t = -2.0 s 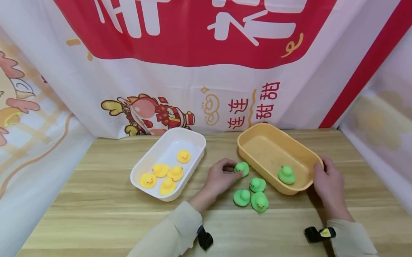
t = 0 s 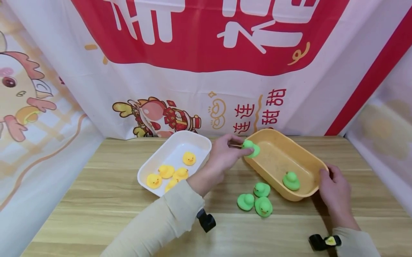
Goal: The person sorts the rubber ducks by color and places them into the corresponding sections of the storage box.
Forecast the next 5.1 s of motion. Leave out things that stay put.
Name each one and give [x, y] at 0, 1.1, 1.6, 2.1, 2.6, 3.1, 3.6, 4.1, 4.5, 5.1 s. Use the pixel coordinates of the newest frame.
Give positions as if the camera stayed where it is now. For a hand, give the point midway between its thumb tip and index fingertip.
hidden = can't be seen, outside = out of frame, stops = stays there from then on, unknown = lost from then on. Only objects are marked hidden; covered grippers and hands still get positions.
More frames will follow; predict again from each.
green rubber duck: [251, 148] [275, 159] [277, 165] [281, 168] stops
left hand: [246, 145] [271, 156] [270, 162] [273, 165] [275, 163] [274, 139] [249, 150] [246, 189] [245, 198] [246, 202]

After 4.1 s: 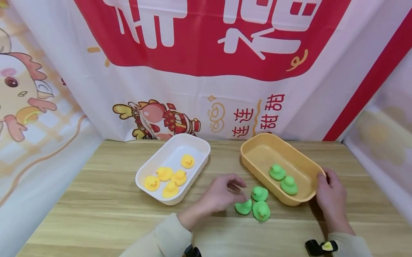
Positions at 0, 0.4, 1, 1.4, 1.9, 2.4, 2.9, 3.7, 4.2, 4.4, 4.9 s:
green rubber duck: [243, 206] [244, 206] [245, 206] [244, 204] [248, 172] [251, 176] [248, 176] [258, 165] [263, 155] [268, 154] [271, 154]
left hand: [244, 192] [244, 202] [245, 205] [244, 203] [247, 171] [250, 174] [246, 175] [257, 165] [262, 156] [265, 153] [266, 156]

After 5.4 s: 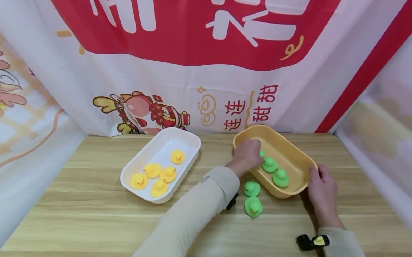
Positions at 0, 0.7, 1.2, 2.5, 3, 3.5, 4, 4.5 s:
left hand: [256, 156] [257, 154] [261, 150] [255, 176] [252, 190] [251, 190] stops

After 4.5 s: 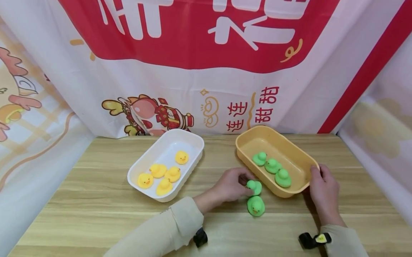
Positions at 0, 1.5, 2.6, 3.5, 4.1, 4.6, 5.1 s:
green rubber duck: [254, 187] [252, 185] [251, 161] [289, 160] [293, 170] stops
left hand: [251, 187] [248, 184] [248, 160] [287, 160] [292, 170] [293, 171] [301, 159]

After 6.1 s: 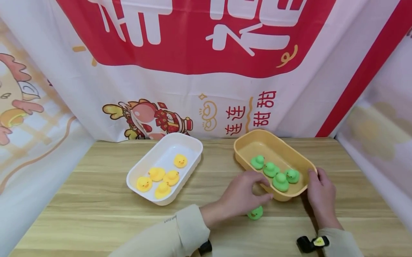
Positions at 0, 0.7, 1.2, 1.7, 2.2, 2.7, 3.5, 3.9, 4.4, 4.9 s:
green rubber duck: [256, 212] [256, 212] [254, 208] [254, 208] [253, 202] [257, 203] [211, 231] [210, 227] [211, 228] [217, 197]
left hand: [268, 190] [258, 199] [259, 210] [256, 212] [257, 205] [261, 199] [234, 198] [217, 221] [213, 226] [219, 199]

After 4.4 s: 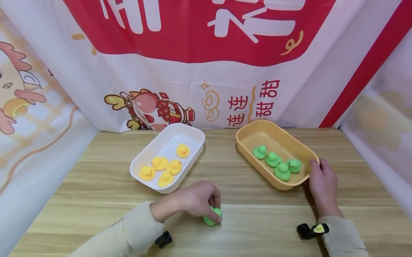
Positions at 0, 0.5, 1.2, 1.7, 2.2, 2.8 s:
green rubber duck: [212, 216] [219, 187] [235, 160] [248, 140] [269, 140] [273, 144]
left hand: [215, 214] [220, 189] [236, 158] [249, 140] [268, 141] [271, 145]

